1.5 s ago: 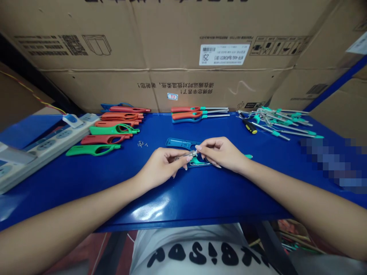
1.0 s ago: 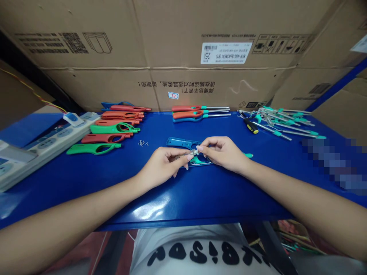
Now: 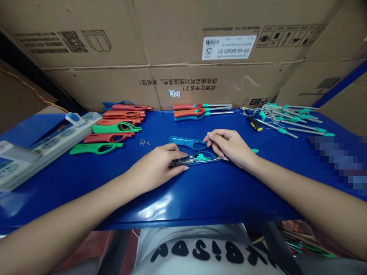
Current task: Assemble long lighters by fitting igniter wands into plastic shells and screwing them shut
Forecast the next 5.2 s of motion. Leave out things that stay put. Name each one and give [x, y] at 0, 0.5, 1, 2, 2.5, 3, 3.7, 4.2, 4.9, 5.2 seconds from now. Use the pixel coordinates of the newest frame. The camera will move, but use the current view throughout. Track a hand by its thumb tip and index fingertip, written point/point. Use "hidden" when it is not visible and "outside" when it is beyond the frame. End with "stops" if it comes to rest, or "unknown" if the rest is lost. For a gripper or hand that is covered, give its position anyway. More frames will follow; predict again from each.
left hand: [187, 167]/[191, 157] [185, 166]/[185, 162] [188, 164]/[192, 161] [188, 164]/[188, 163] [187, 164]/[187, 164] [185, 163]/[187, 165] [184, 163]/[188, 163] [192, 172]/[204, 164] stops
right hand: [206, 133]/[205, 143] [205, 134]/[205, 143] [203, 138]/[202, 145] [202, 163]/[194, 164] [202, 163]/[195, 164] [207, 162]/[202, 162] [208, 162]/[208, 161] [210, 159]/[207, 159] [215, 157]/[209, 158] [213, 146]/[204, 146]

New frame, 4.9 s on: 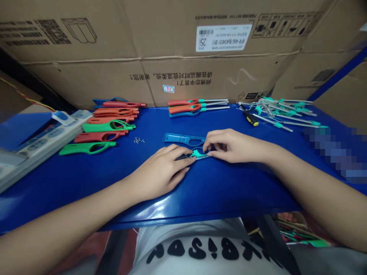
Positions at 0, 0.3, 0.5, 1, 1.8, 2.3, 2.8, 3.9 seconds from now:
blue plastic shell cover half: [184, 139] [184, 139] [189, 140] [190, 134] [189, 154] [189, 155] [188, 156] [188, 153]
left hand: [188, 169]/[199, 161] [188, 169]/[198, 161] [188, 168]/[197, 160] [187, 161]/[194, 152] [185, 161]/[189, 150] [183, 164]/[187, 153] [183, 162]/[187, 154] [183, 160]/[185, 152]
right hand: [211, 153]/[205, 155] [209, 142]/[200, 143] [210, 143]/[205, 141] [207, 134]/[207, 136] [202, 158]/[197, 147] [202, 159]/[195, 149] [200, 160]/[195, 150] [204, 151]/[200, 148]

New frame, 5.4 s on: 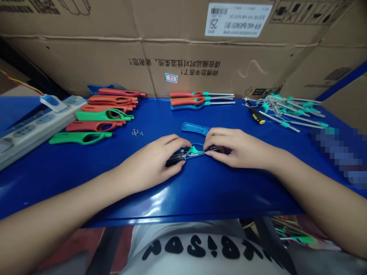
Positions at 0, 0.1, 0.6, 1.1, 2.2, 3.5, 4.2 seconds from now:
left hand: [184, 160]/[193, 149] [184, 160]/[196, 154] [183, 160]/[199, 156] [183, 160]/[197, 158] [183, 160]/[198, 158] [184, 160]/[195, 158] [183, 161]/[194, 157]
right hand: [211, 153]/[207, 154] [209, 155]/[206, 158] [208, 152]/[205, 156] [207, 158]/[202, 159] [206, 162]/[201, 163] [205, 162]/[200, 161] [206, 165]/[197, 160]

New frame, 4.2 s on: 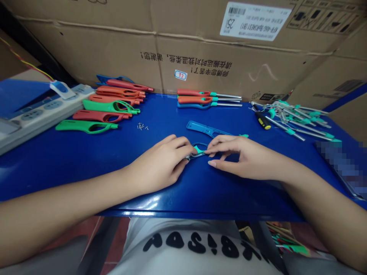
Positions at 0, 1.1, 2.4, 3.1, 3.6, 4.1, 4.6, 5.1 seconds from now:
blue plastic shell cover half: [205, 129] [207, 130] [206, 127] [195, 146] [195, 148] [195, 148] [198, 145] [197, 139]
blue lighter body with igniter wand: [198, 152] [201, 150] [207, 149] [203, 151] [202, 151] [202, 151] [203, 146] [205, 141]
left hand: [187, 158]/[198, 156] [190, 155]/[192, 151] [192, 150]/[200, 128] [191, 155]/[196, 143] [189, 154]/[195, 145] [187, 155]/[194, 146] [193, 152]/[193, 144] [192, 147]/[196, 129]
right hand: [210, 165]/[201, 159] [219, 140]/[217, 137] [222, 122]/[220, 122] [208, 153]/[203, 142] [207, 155]/[203, 144] [207, 157]/[202, 144] [211, 149]/[209, 144] [217, 137]/[215, 138]

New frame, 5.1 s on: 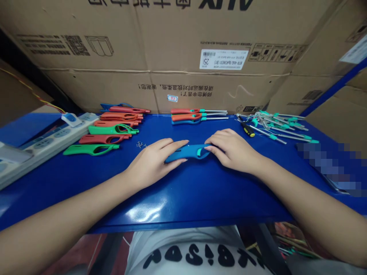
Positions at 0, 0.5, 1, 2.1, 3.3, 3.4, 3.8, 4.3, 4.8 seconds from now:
blue plastic shell cover half: [190, 151] [189, 160] [186, 151] [181, 145] [183, 160] [185, 162] [186, 149] [182, 149] [182, 149]
blue lighter body with igniter wand: [196, 153] [194, 160] [192, 151] [187, 145] [189, 160] [190, 162] [191, 149] stops
left hand: [185, 159]/[188, 143] [190, 168]/[195, 158] [187, 154]/[189, 150] [179, 151]/[181, 147] [185, 164]/[186, 165] [184, 167]/[188, 165] [187, 144]/[189, 131] [183, 120]/[184, 116] [181, 118]/[182, 115]
right hand: [207, 148]/[206, 149] [204, 160]/[195, 159] [207, 152]/[202, 149] [224, 138]/[221, 134] [203, 160]/[199, 160] [202, 163]/[199, 163] [202, 153]/[200, 151] [204, 151]/[202, 149] [203, 151]/[202, 149]

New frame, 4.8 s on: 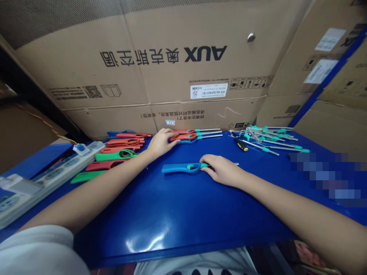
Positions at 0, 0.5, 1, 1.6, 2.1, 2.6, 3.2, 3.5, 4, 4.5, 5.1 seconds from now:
blue plastic shell cover half: [181, 168] [181, 168] [184, 168] [192, 176] [201, 184] [199, 188] [204, 185] [213, 180] [216, 183] stops
blue lighter body with igniter wand: [188, 168] [188, 168] [190, 168] [199, 175] [209, 183] [207, 187] [212, 184] [221, 178] stops
black and yellow screwdriver: [241, 144] [241, 144] [241, 144] [241, 139] [183, 150] [166, 160] [195, 139] [219, 138] [220, 145] [224, 144] [221, 147]
left hand: [179, 140]/[179, 136] [182, 142]/[184, 137] [187, 151]/[188, 144] [178, 182]/[184, 172] [191, 195]/[197, 183] [191, 200]/[198, 188] [194, 197]/[201, 184] [203, 190]/[208, 179] [208, 199]/[213, 186] [207, 189]/[203, 175] [202, 178]/[201, 179]
right hand: [202, 168]/[201, 167] [202, 168]/[200, 167] [212, 167]/[205, 163] [239, 143]/[242, 137] [185, 148]/[186, 146] [169, 161]/[169, 157] [203, 126]/[204, 135] [231, 118]/[222, 130] [215, 132]/[218, 136] [223, 129]/[224, 134] [219, 132]/[222, 138]

